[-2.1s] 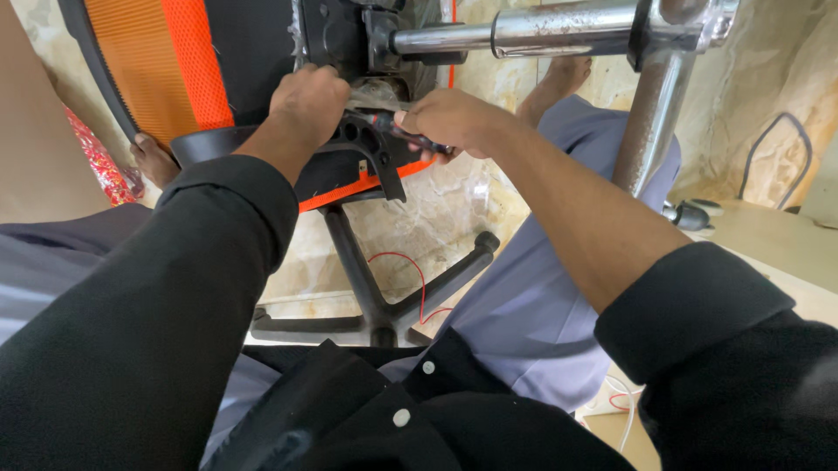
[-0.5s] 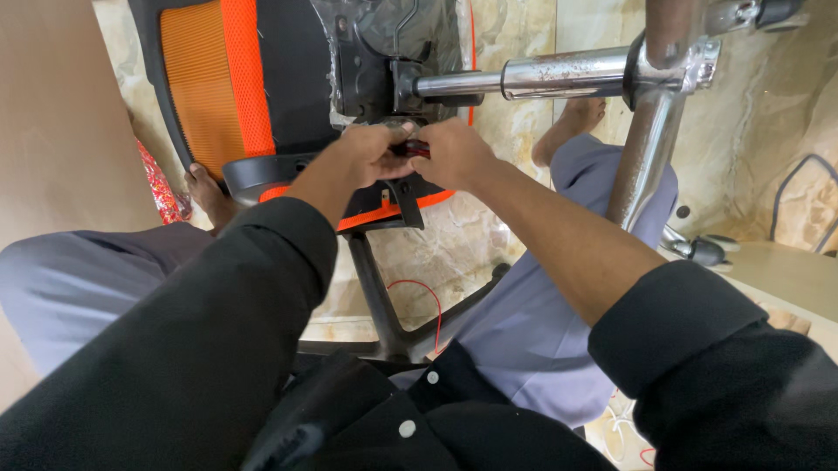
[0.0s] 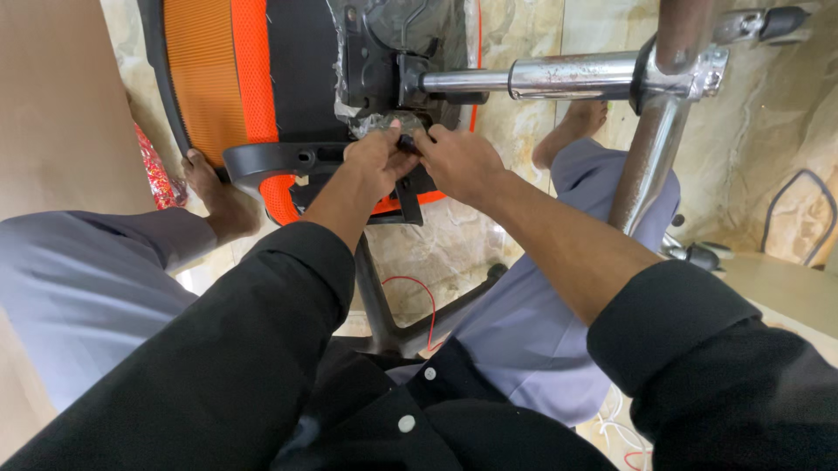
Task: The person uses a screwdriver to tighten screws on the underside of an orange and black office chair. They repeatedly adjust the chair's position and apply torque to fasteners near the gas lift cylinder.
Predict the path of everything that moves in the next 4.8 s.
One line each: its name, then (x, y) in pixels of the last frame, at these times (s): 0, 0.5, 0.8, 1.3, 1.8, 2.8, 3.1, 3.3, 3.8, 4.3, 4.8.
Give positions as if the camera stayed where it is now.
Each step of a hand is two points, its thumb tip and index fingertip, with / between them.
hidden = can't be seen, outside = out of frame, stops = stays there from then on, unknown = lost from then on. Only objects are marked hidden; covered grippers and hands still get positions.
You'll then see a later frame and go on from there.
red and black screwdriver: (409, 141) (405, 144) (408, 143) (414, 143) (419, 142) (432, 146) (449, 151) (460, 153) (435, 125) (434, 131) (396, 131)
clear plastic wrap: (385, 126) (355, 115) (390, 127) (398, 123) (392, 124) (406, 131) (414, 136) (415, 133) (398, 142) (408, 142) hidden
left hand: (396, 126)/(401, 136) (366, 134)/(358, 132) (359, 133)/(363, 124) (366, 139)/(363, 126) (371, 158)/(373, 146) (378, 147)/(377, 141) (398, 161)/(390, 156) (394, 165)/(402, 159) (387, 188)/(393, 183) (387, 173)/(386, 167) (409, 227)/(407, 214)
right hand: (427, 161)/(423, 139) (421, 162)/(420, 144) (414, 155)/(411, 128) (423, 153)/(430, 159) (427, 159)/(436, 139) (436, 152)/(459, 163) (448, 157)/(471, 176) (461, 159)/(486, 175) (454, 142)/(468, 143) (443, 153)/(458, 151) (383, 150)/(403, 166)

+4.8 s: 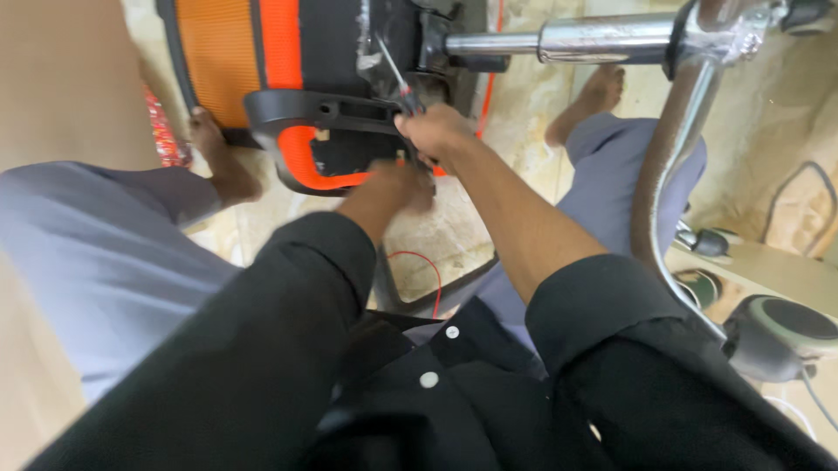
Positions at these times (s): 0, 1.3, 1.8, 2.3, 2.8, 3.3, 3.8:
red and black screwdriver: (410, 102) (432, 108) (428, 112) (430, 108) (431, 109) (435, 110) (439, 111)
left hand: (417, 203)/(414, 190) (380, 111)/(370, 107) (369, 102)/(373, 101) (365, 105)/(372, 101) (367, 101)/(374, 98) (374, 113)/(380, 112) (377, 118)/(384, 113)
right hand: (395, 121)/(414, 140) (434, 130)/(445, 123) (428, 137)/(439, 121) (436, 133)/(433, 112) (432, 131)/(431, 117) (433, 134)/(431, 113) (472, 111)/(473, 112)

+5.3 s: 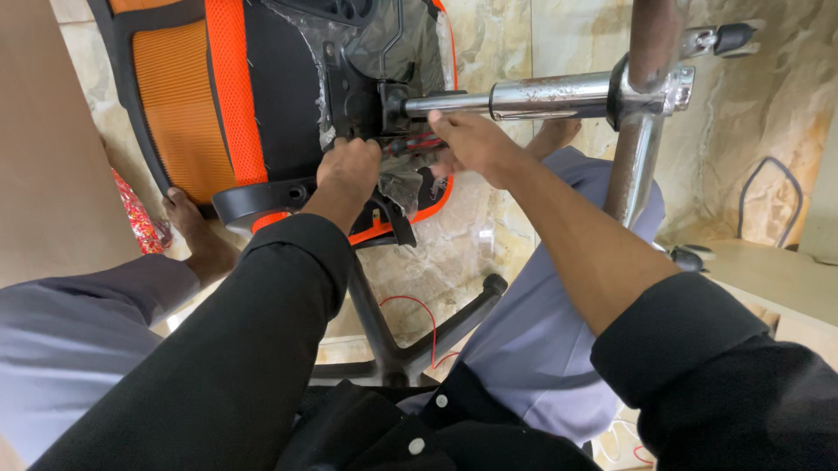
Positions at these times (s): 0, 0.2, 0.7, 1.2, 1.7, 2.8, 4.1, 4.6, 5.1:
red and black screwdriver: (416, 145) (418, 154) (421, 148) (421, 155) (415, 162) (420, 168) (421, 171) (420, 172) (417, 162)
left hand: (368, 163)/(368, 158) (376, 168)/(375, 158) (372, 162)/(375, 155) (370, 164)/(375, 158) (378, 168)/(381, 161) (387, 172)/(377, 166) (368, 171)/(371, 168) stops
right hand: (431, 128)/(434, 145) (436, 140)/(441, 157) (443, 118)/(441, 150) (423, 162)/(422, 154) (421, 181)/(421, 156) (424, 186)/(437, 157) (440, 157)/(451, 181) (428, 174)/(438, 189) (433, 153)/(439, 172)

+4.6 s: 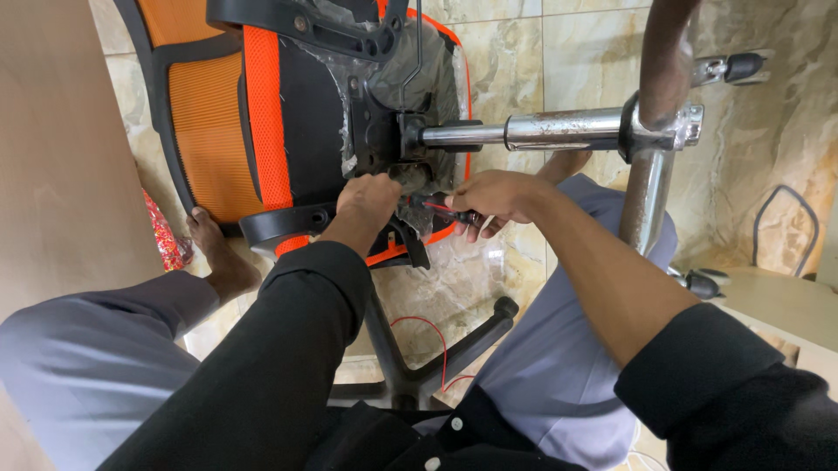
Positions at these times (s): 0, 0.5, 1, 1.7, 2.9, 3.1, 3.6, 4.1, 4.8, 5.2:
right hand: (443, 205)/(452, 218) (448, 184)/(453, 201) (453, 187)/(457, 204) (445, 224)/(451, 197) (458, 218)/(445, 191) (441, 208)/(451, 200) (441, 205)/(464, 196) (446, 204)/(463, 189) (445, 190)/(458, 216) (448, 208)/(464, 202)

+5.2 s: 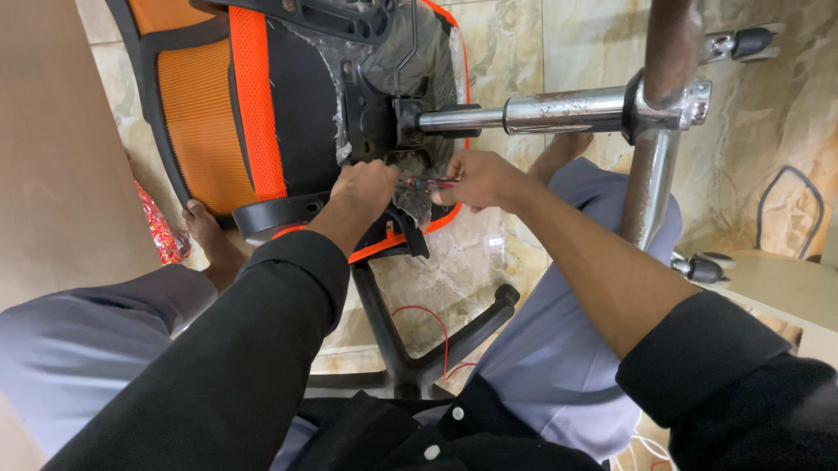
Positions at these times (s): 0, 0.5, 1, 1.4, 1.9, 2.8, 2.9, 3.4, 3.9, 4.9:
red and black screwdriver: (431, 184) (430, 175) (429, 187) (427, 185) (428, 190) (431, 188) (429, 189) (425, 202) (432, 191) (424, 184)
left hand: (381, 187)/(385, 182) (380, 186)/(385, 182) (377, 183)/(383, 180) (373, 192)/(382, 183) (372, 188)/(379, 183) (370, 187)/(376, 181) (370, 185)/(378, 181) (363, 182)/(375, 180) (363, 180)/(372, 179) (361, 178)/(368, 178)
right hand: (442, 194)/(458, 188) (439, 175)/(450, 173) (441, 173)/(457, 190) (441, 206)/(449, 178) (446, 210)/(458, 188) (451, 203)/(454, 192) (455, 207)/(451, 182) (447, 223)/(439, 211) (439, 180)/(445, 198) (432, 194)/(438, 187)

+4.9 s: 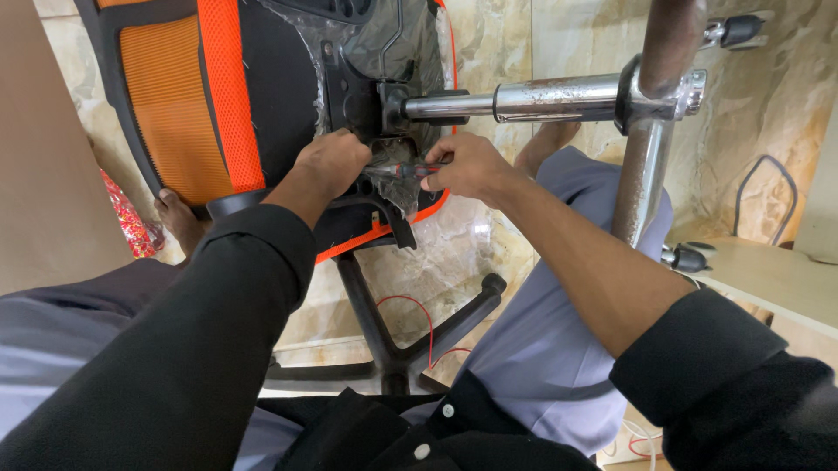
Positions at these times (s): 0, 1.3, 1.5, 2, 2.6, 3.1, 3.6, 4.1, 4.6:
red and black screwdriver: (414, 170) (417, 156) (419, 148) (412, 151) stops
right hand: (423, 181)/(429, 174) (432, 169)/(421, 148) (438, 159)/(424, 137) (430, 157)/(429, 142) (438, 153)/(438, 143) (434, 156)/(434, 138) (429, 159)/(427, 143) (429, 149)/(429, 136) (432, 167)/(431, 143)

